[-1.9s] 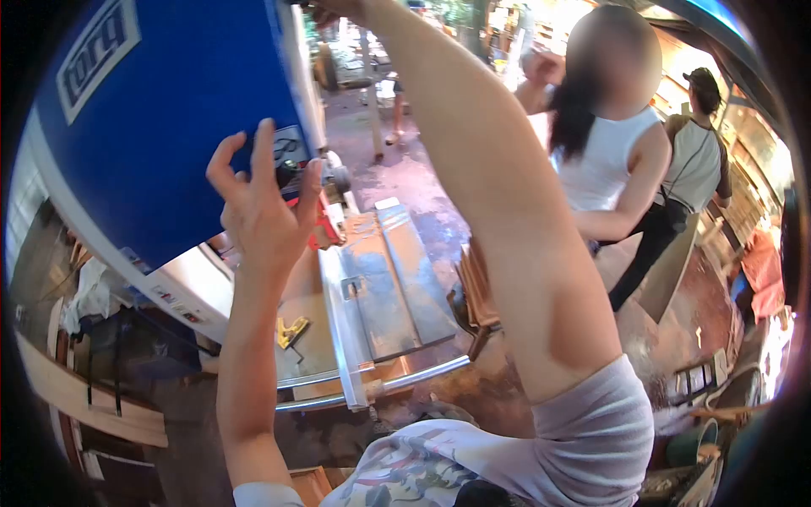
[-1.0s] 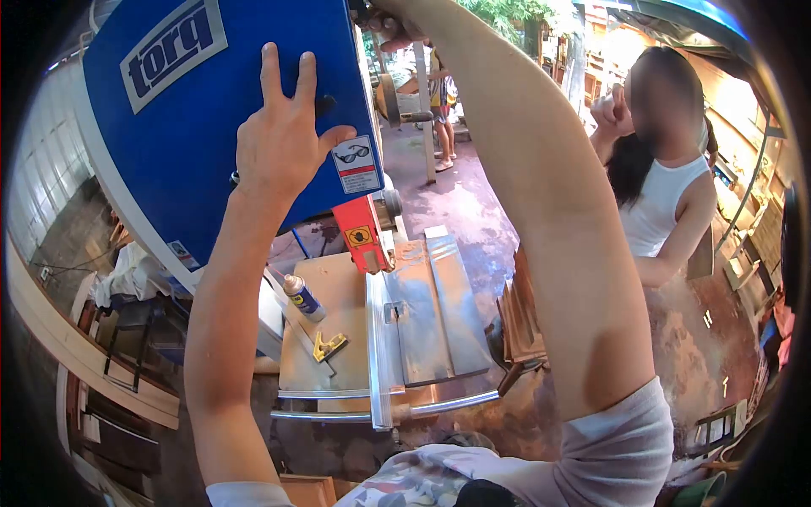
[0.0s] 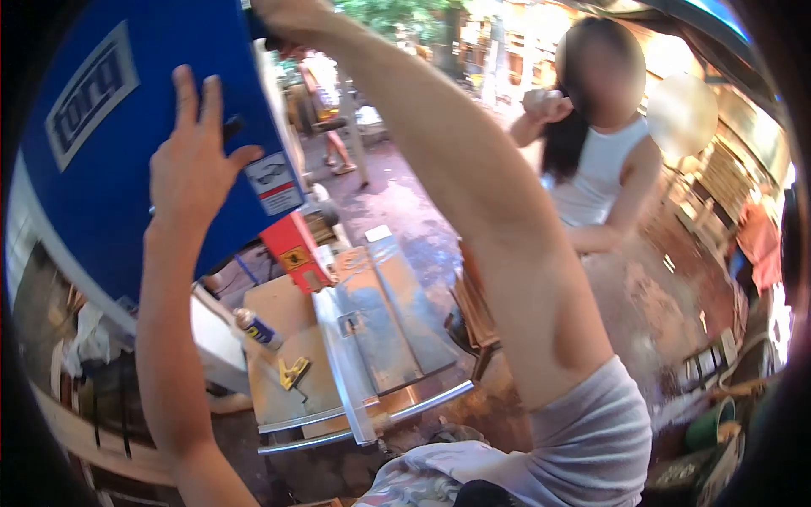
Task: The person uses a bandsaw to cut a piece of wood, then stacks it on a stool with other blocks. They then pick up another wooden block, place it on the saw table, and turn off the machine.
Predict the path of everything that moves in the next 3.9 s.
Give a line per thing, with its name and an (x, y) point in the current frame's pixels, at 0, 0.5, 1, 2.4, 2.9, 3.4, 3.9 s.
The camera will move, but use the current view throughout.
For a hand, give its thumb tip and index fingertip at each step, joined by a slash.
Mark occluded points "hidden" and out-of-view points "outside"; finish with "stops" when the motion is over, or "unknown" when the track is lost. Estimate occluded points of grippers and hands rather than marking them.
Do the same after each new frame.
black and white marker pen: (194, 165) (198, 166) (198, 171) hidden outside outside outside
right hand: outside/(261, 32) (263, 3)/(262, 30) (258, 20)/(259, 46) unknown

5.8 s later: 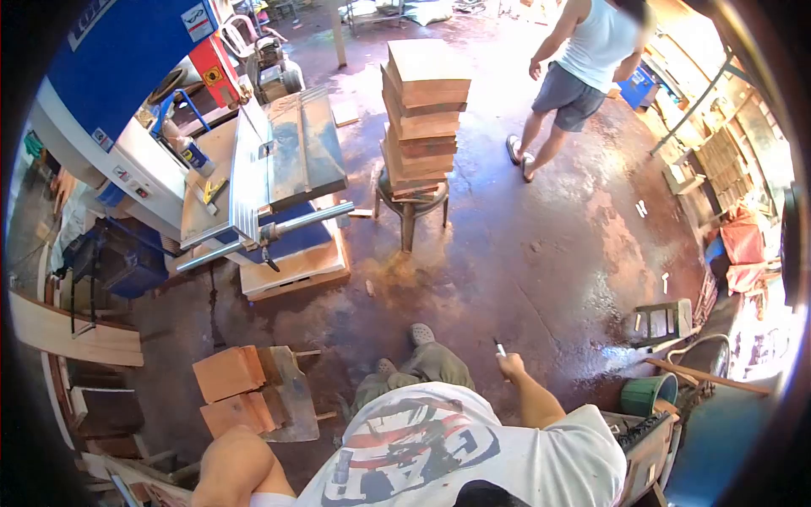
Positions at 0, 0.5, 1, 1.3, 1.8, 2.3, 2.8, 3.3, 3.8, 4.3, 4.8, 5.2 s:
black and white marker pen: hidden (503, 379) (563, 336) (596, 308) (572, 371) (578, 293) (540, 270) (543, 272) (542, 276) stops

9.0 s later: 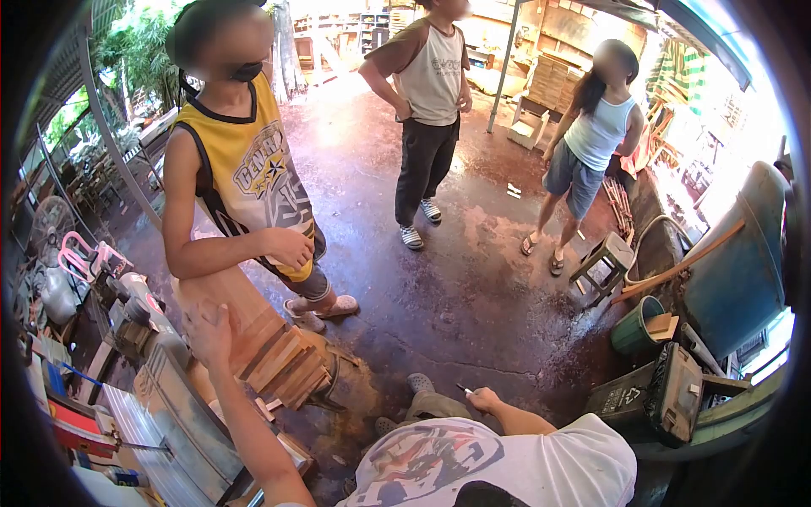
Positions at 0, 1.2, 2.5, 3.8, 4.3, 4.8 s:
black and white marker pen: (468, 392) (468, 393) (335, 142) (367, 31) (358, 50) (337, 66)
left hand: (221, 308)/(192, 302) (220, 308)/(192, 302) (271, 413)/(256, 411) (304, 417)/(292, 422) (313, 419)/(293, 431) (318, 431)/(302, 446)
right hand: (467, 395)/(473, 402) (468, 398)/(474, 404) (343, 151)/(341, 144) (365, 41)/(365, 37) (355, 57)/(358, 48) (339, 62)/(345, 56)

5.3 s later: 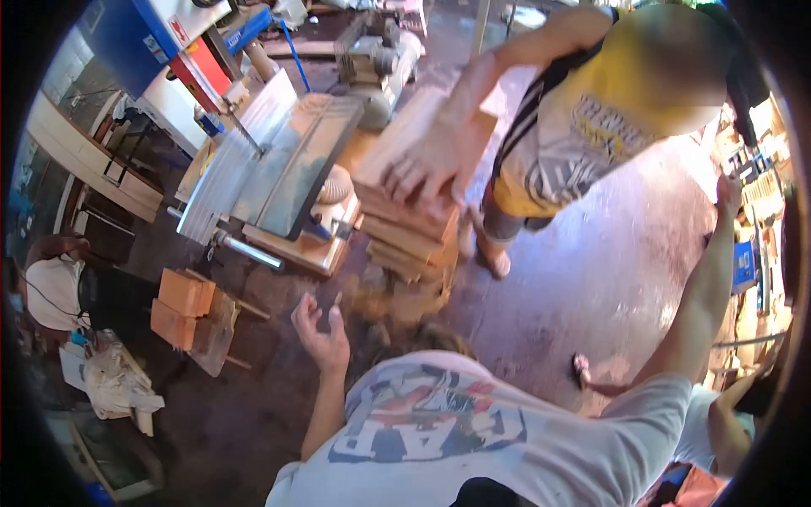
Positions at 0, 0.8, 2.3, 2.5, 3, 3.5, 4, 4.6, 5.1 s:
black and white marker pen: hidden hidden (612, 116) (548, 135) (508, 112) (569, 65) hidden hidden hidden
left hand: (333, 311)/(309, 297) (324, 288)/(299, 270) (388, 223)/(361, 170) (391, 223)/(364, 171) (388, 230)/(373, 182) (387, 230)/(373, 183) (392, 232)/(377, 186) (326, 315)/(293, 295) (273, 354)/(269, 339)

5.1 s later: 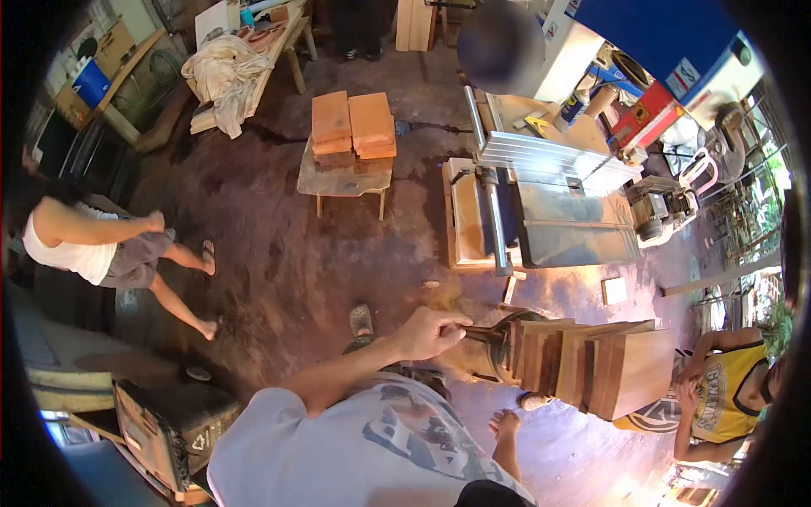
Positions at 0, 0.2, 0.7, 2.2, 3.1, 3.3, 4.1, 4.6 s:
thick orange-brown wooden block: (370, 117) (370, 117) (370, 117) (344, 191) (329, 295) (354, 289) (521, 213) (504, 194)
left hand: (464, 341)/(468, 323) (357, 293)/(385, 285) (253, 78)/(270, 81) (287, 65)/(308, 88) (210, 239)/(235, 218) (232, 239)/(261, 211) (466, 148)/(488, 128) (482, 161)/(496, 131)
right hand: (503, 411)/(500, 409) (459, 392)/(458, 394) (405, 230)/(405, 230) (284, 157)/(316, 164) (283, 293)/(322, 303) (297, 277)/(344, 278) (468, 122)/(509, 146) (475, 131)/(531, 152)

